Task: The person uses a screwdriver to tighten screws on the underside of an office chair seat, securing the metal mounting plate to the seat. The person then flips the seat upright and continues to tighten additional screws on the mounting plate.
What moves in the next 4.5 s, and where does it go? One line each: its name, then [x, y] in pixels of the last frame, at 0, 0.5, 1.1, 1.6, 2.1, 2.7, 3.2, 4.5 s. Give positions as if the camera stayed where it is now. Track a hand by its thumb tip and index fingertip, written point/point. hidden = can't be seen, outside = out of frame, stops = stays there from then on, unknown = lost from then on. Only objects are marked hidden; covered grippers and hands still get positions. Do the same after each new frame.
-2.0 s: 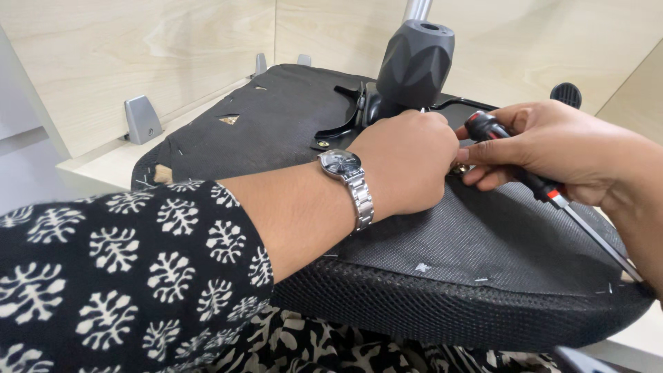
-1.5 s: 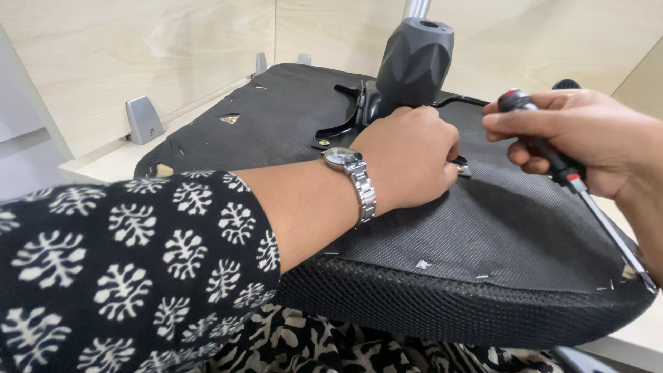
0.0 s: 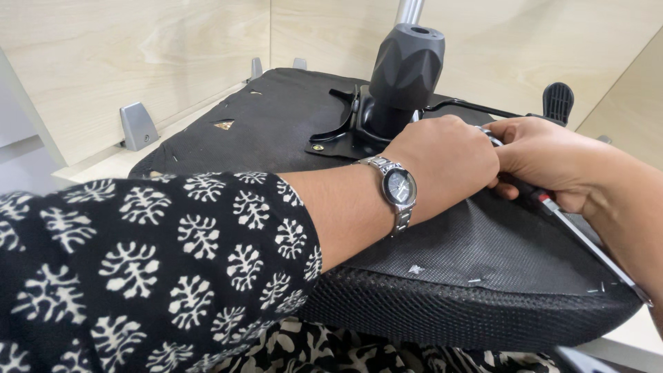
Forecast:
red and black screwdriver: [542, 197] [546, 199] [549, 195] [551, 199] [549, 198] [550, 198] [536, 184] [520, 83]
left hand: [480, 179]/[464, 170] [461, 166]/[455, 161] [455, 177]/[447, 165] [454, 172]/[450, 159] [462, 176]/[445, 172] [464, 171]/[446, 167] [450, 156]/[434, 152] [482, 108]/[489, 87]
right hand: [468, 164]/[467, 156] [468, 161]/[470, 160] [477, 147]/[479, 160] [480, 151]/[480, 165] [478, 149]/[480, 161] [480, 146]/[480, 159] [527, 126]/[491, 131] [578, 14]/[576, 3]

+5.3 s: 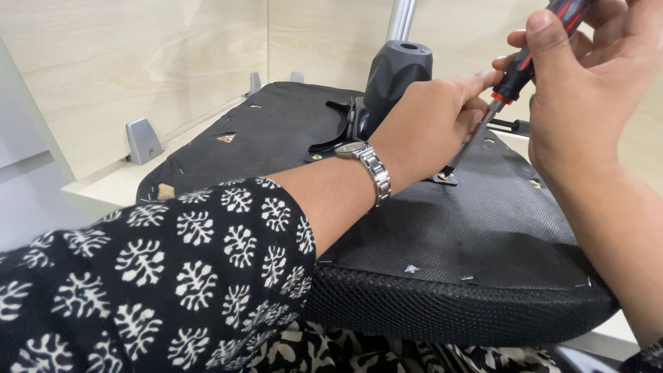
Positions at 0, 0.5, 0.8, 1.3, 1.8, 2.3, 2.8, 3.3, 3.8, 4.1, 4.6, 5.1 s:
red and black screwdriver: [506, 92] [502, 92] [498, 92] [496, 92] [488, 91] [482, 91] [484, 93] [485, 92] [481, 91] [481, 92] [485, 91] [487, 93]
left hand: [478, 108]/[502, 63] [476, 107]/[496, 67] [495, 124]/[494, 70] [485, 119]/[497, 70] [476, 124]/[468, 115] [474, 132]/[467, 121] [480, 141]/[460, 126] [473, 138]/[471, 126] [466, 141]/[458, 138] [473, 142]/[465, 134] [469, 144]/[463, 136] [475, 149]/[462, 132]
right hand: [541, 29]/[578, 3] [537, 38]/[576, 5] [535, 42]/outside [533, 29]/outside [512, 38]/outside [523, 41]/outside [501, 47]/outside [501, 47]/outside [514, 42]/outside [505, 50]/outside [511, 49]/outside [498, 49]/outside

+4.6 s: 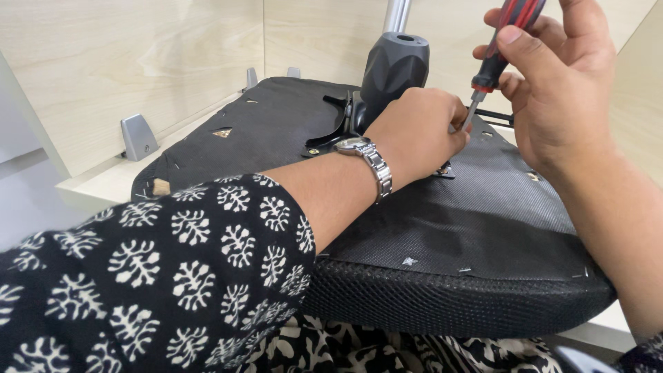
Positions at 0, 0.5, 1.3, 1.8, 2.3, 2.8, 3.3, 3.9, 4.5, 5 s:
left hand: [467, 137]/[460, 130] [472, 142]/[460, 126] [466, 144]/[453, 135] [466, 137]/[458, 133] [469, 138]/[466, 126] [468, 138]/[461, 129] [463, 144]/[454, 139] [464, 148]/[451, 143] [468, 143]/[461, 142] [462, 155]/[452, 144]
right hand: [509, 41]/outside [496, 41]/outside [498, 46]/outside [498, 41]/outside [507, 32]/outside [491, 37]/outside [516, 40]/outside [503, 34]/[517, 7] [507, 30]/[532, 1] [505, 34]/outside

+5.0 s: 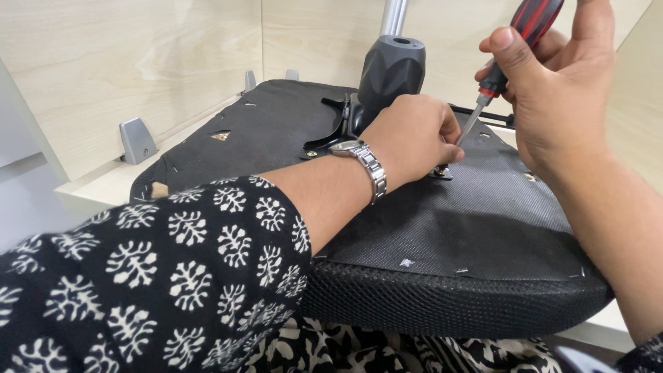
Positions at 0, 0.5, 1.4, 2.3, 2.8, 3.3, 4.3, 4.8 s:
red and black screwdriver: [490, 89] [486, 86] [486, 86] [488, 89] [479, 88] [487, 87] [496, 80] [506, 77]
left hand: [460, 157]/[450, 146] [462, 149]/[459, 143] [473, 153]/[456, 142] [462, 149]/[462, 145] [468, 161]/[451, 147] [459, 160]/[453, 147] [452, 173]/[449, 151] [436, 158]/[438, 153]
right hand: [501, 38]/outside [510, 36]/outside [506, 40]/outside [489, 47]/[510, 16] [483, 54]/[505, 25] [481, 54]/[485, 49] [496, 43]/[516, 33] [518, 35]/[535, 29]

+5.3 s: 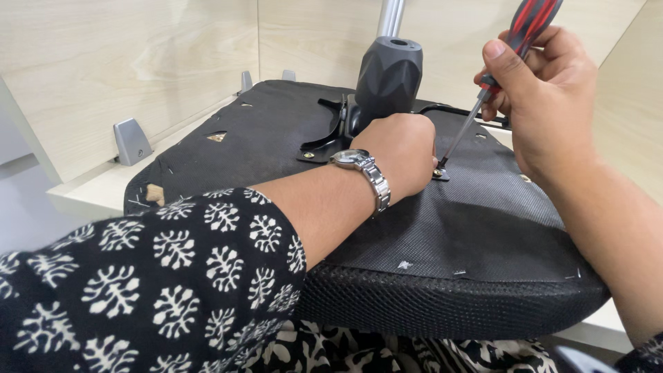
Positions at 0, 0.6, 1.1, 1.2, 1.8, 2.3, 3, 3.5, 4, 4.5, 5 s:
red and black screwdriver: [489, 84] [481, 89] [475, 86] [476, 87] [493, 91] [496, 94] [544, 82] [532, 99] [475, 155] [502, 181] [451, 162]
left hand: [435, 161]/[424, 163] [448, 165]/[432, 165] [445, 158]/[437, 158] [446, 157]/[437, 158] [449, 165]/[437, 159] [447, 162]/[441, 162] [450, 178]/[430, 166] [438, 173]/[433, 169] [427, 167]/[416, 156] [432, 170]/[415, 155] [427, 166]/[420, 164]
right hand: [494, 47]/[508, 42] [477, 55]/[491, 55] [492, 49]/[492, 33] [486, 51]/[496, 35] [495, 49]/[500, 39] [514, 44]/[524, 22] [592, 26]/[594, 36] [561, 60]/[547, 75] [453, 134]/[443, 141] [432, 147]/[430, 132] [433, 144]/[428, 138]

